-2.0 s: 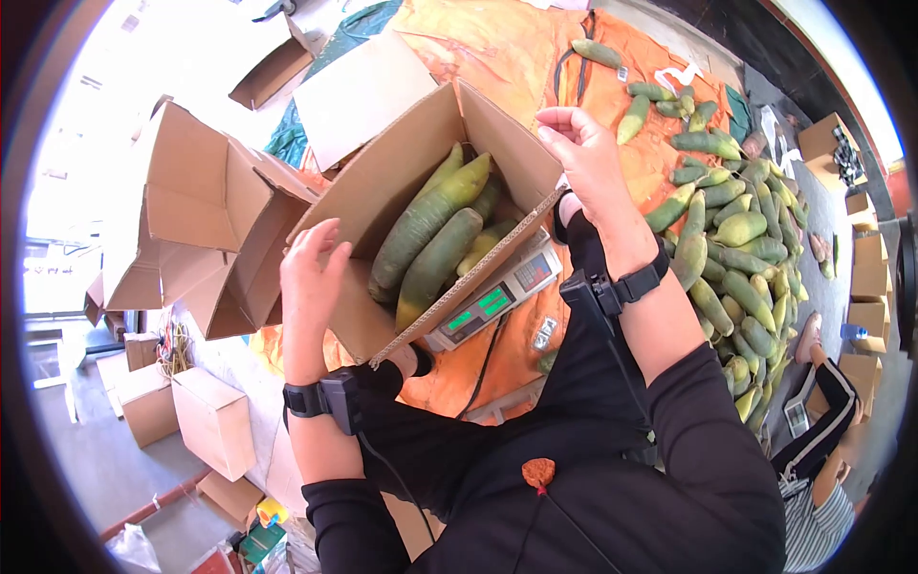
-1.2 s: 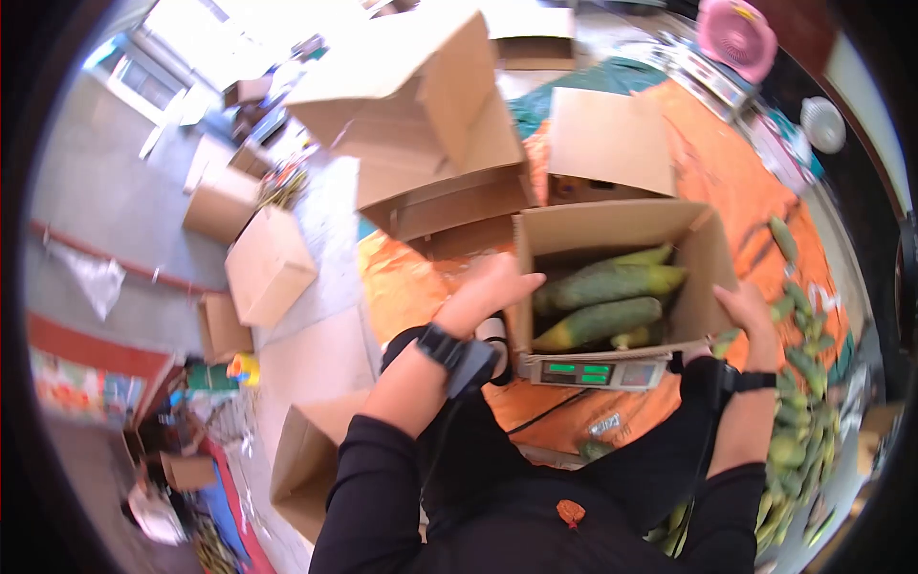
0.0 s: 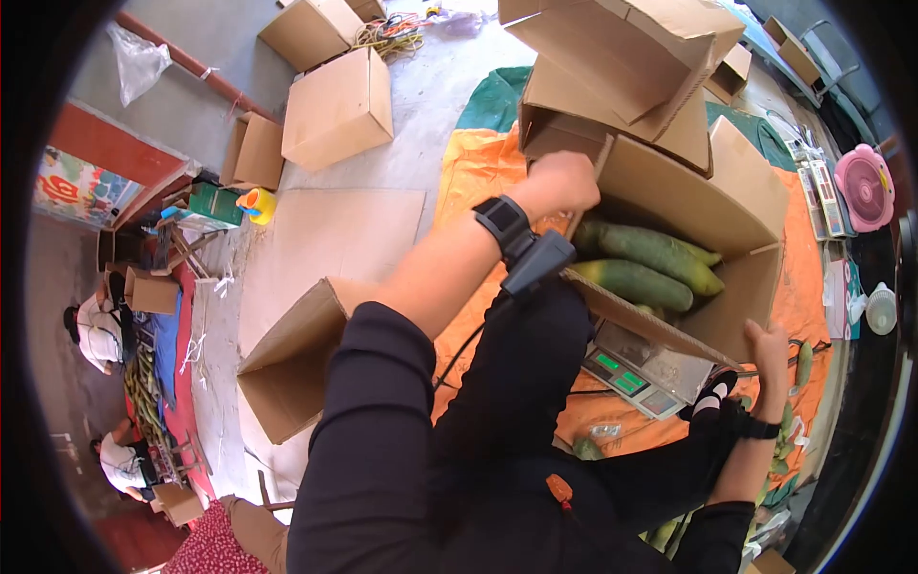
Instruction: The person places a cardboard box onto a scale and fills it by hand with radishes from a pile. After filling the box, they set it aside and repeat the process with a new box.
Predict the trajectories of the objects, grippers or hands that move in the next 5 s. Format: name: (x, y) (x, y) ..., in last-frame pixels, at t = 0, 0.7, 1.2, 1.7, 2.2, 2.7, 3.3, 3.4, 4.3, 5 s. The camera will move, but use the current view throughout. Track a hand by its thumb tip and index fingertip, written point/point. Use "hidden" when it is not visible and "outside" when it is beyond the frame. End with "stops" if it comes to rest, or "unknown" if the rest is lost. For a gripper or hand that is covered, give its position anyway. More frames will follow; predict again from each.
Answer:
cardboard box of radishes: (671, 255) (432, 229) (434, 284) stops
open brown cardboard box: (297, 359) (297, 359) (297, 359) (280, 385) (297, 370) (220, 301) hidden hidden outside outside
left hand: (581, 192)/(572, 195) (325, 245)/(319, 252) (285, 276)/(284, 293) (329, 362)/(299, 344) (298, 367)/(278, 353) (180, 348)/(180, 344) unknown
right hand: (752, 322)/(751, 329) (535, 228)/(552, 220) (528, 241)/(542, 245) (643, 323)/(642, 328) (641, 373)/(638, 372) (640, 370)/(635, 369) (640, 373)/(639, 370) (641, 376)/(640, 372) (638, 387)/(642, 379) (637, 389)/(642, 383)

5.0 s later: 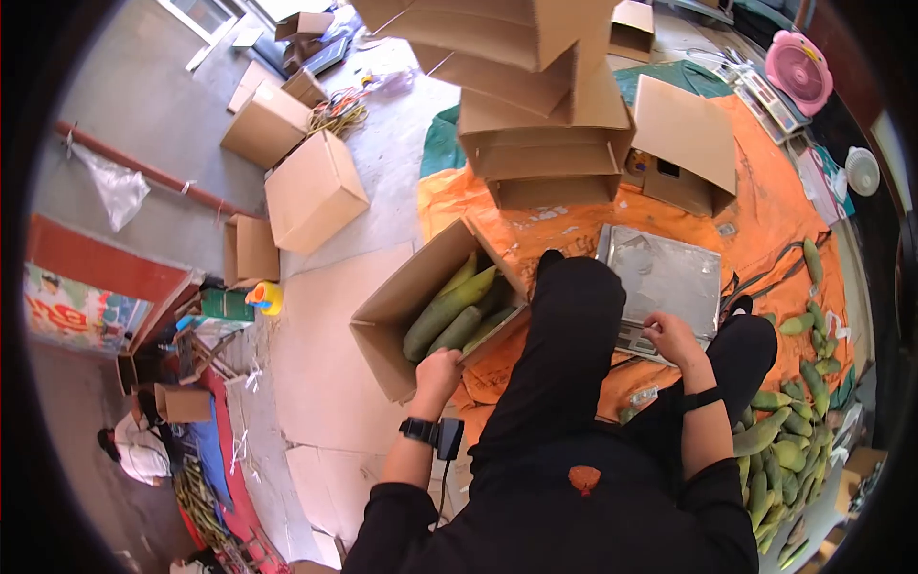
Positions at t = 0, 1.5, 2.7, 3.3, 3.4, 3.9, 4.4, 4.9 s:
cardboard box of radishes: (438, 309) (379, 477) hidden hidden hidden hidden hidden hidden
open brown cardboard box: (480, 26) (480, 26) outside (730, 138) (728, 184) (704, 236) (699, 244) (699, 244)
left hand: (461, 366)/(458, 357) (384, 473)/(382, 463) outside (712, 187)/(715, 175) (708, 234)/(712, 222) (693, 278)/(698, 272) (698, 266)/(712, 253) (680, 174)/(676, 163)
right hand: (646, 334)/(649, 328) (626, 340)/(628, 332) (647, 354)/(651, 342) (648, 352)/(653, 343) (646, 353)/(651, 344) (650, 356)/(649, 344) (646, 349)/(639, 345) (650, 355)/(646, 357)

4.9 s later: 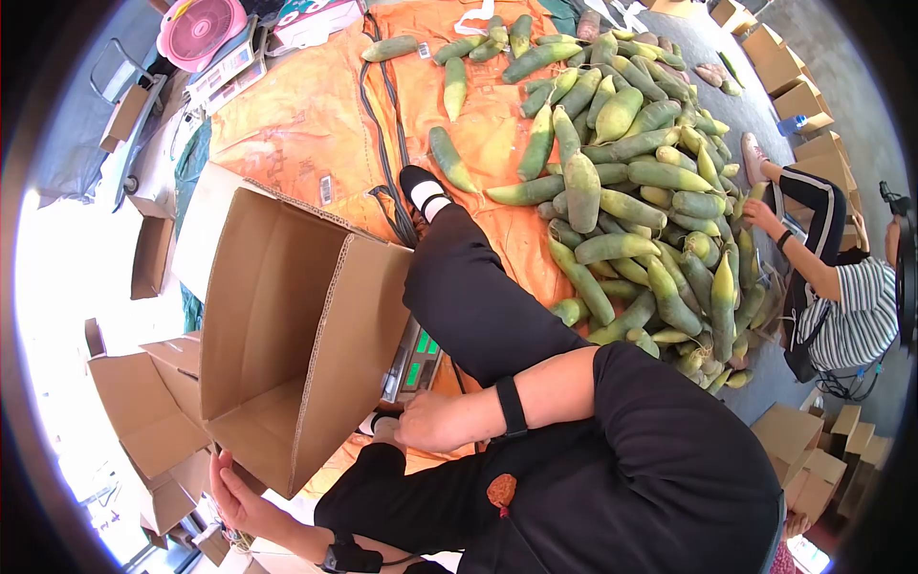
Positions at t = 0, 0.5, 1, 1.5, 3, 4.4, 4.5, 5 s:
pale green radish: hidden hidden hidden hidden (577, 265) (254, 394) (278, 392) hidden
left hand: (220, 471)/(212, 454) (211, 462)/(198, 452) (229, 442)/(206, 428) (228, 443)/(207, 429) (225, 451)/(203, 439) (281, 440)/(228, 413) (293, 438)/(250, 404) (311, 420)/(308, 398)
right hand: (414, 440)/(418, 437) (427, 435)/(429, 433) (430, 426)/(431, 420) (434, 425)/(433, 418) (598, 268)/(591, 251) (305, 410)/(302, 383) (309, 413)/(313, 392) (326, 421)/(336, 397)

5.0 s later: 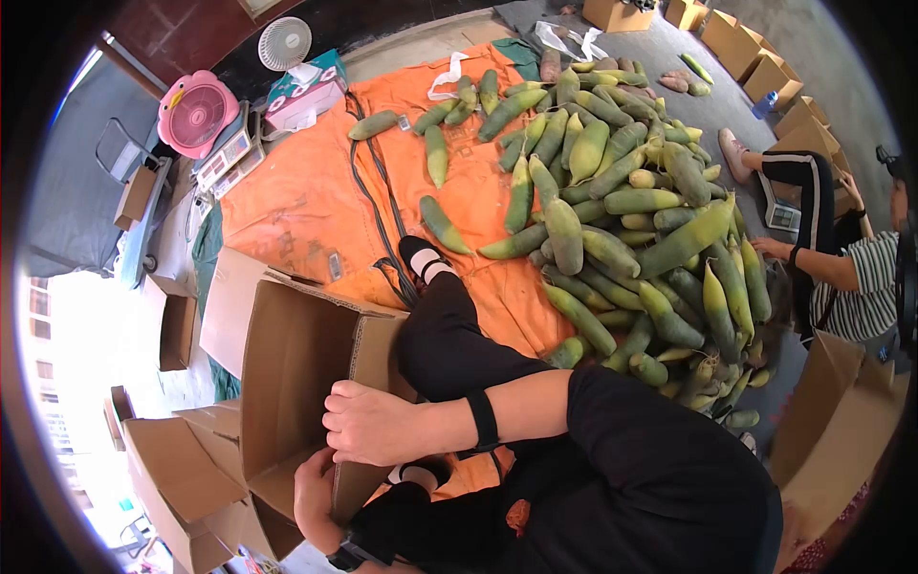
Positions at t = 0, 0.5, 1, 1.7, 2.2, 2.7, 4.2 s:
tapered green radish: (610, 251) (610, 251) (600, 249) (506, 222) (295, 442) hidden (352, 390)
plump yellow-tipped green radish: hidden hidden hidden hidden (499, 335) (499, 335) (530, 302)
left hand: (336, 467)/(333, 449) (304, 460)/(288, 438) (300, 459)/(285, 439) (288, 469)/(258, 447) (295, 473)/(242, 449) (340, 468)/(336, 450) (329, 465)/(311, 439)
right hand: (343, 461)/(351, 442) (499, 239)/(498, 233) (609, 280)/(604, 277) (524, 267)/(510, 259) (319, 443)/(301, 446) (326, 435)/(316, 430) (520, 338)/(509, 332)

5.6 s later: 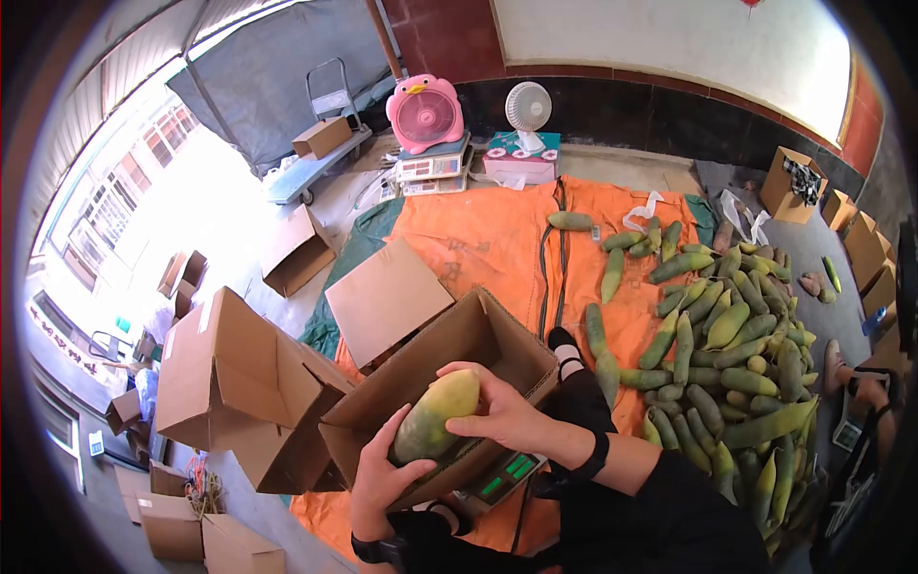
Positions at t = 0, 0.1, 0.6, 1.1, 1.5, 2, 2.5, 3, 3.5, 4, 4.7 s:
plump yellow-tipped green radish: (436, 416) (432, 418) (444, 451) (447, 430) (449, 415) stops
thick dull green radish: (607, 377) (607, 377) (607, 377) (607, 377) (607, 377) (607, 377) (605, 365) (620, 370) (518, 307) (434, 431) hidden
left hand: (435, 463)/(400, 405) (434, 469)/(408, 418) (441, 472)/(432, 443) (421, 460)/(426, 436) (408, 450)/(409, 424) (400, 440)/(398, 419) (404, 439)/(402, 417) (405, 439)/(402, 417) (399, 436)/(372, 396) (433, 457)/(413, 409) (441, 458)/(440, 435)
right hand: (449, 425)/(439, 373) (448, 419)/(442, 372) (475, 418)/(468, 400) (483, 415)/(485, 415) (545, 360)/(537, 346) (606, 393)/(614, 386) (594, 392)/(619, 378) (625, 380)/(622, 377) (559, 346)/(551, 274) (473, 433)/(433, 401) (476, 427)/(488, 420)

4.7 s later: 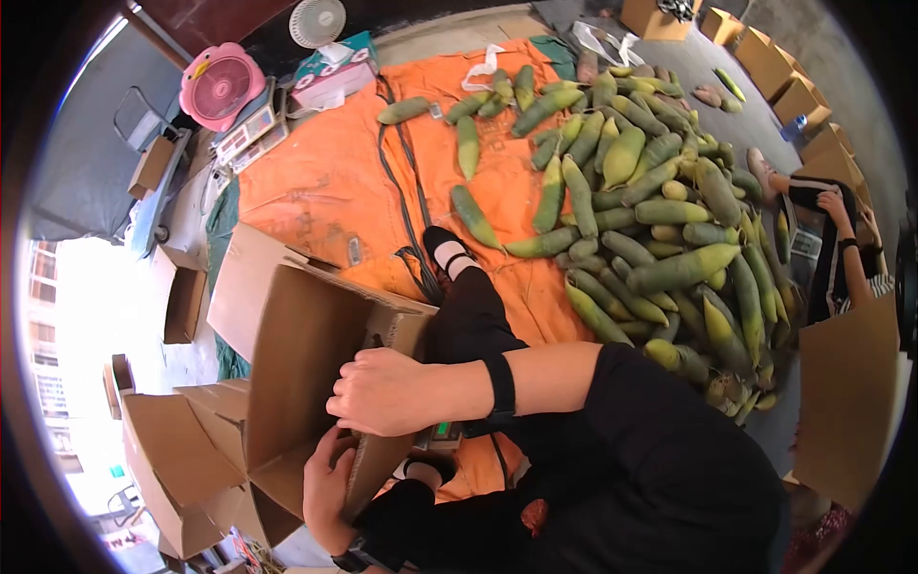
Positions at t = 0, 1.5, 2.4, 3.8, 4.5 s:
long slender green radish: (579, 197) (579, 197) (581, 225) (318, 419) (353, 349)
left hand: (353, 456)/(342, 429) (300, 452)/(288, 432) (309, 456)/(296, 438) (320, 473)/(292, 456) (300, 461)/(284, 439)
right hand: (348, 425)/(359, 409) (570, 240)/(571, 220) (588, 241)/(589, 229) (424, 307)/(409, 299) (572, 315)/(569, 310)

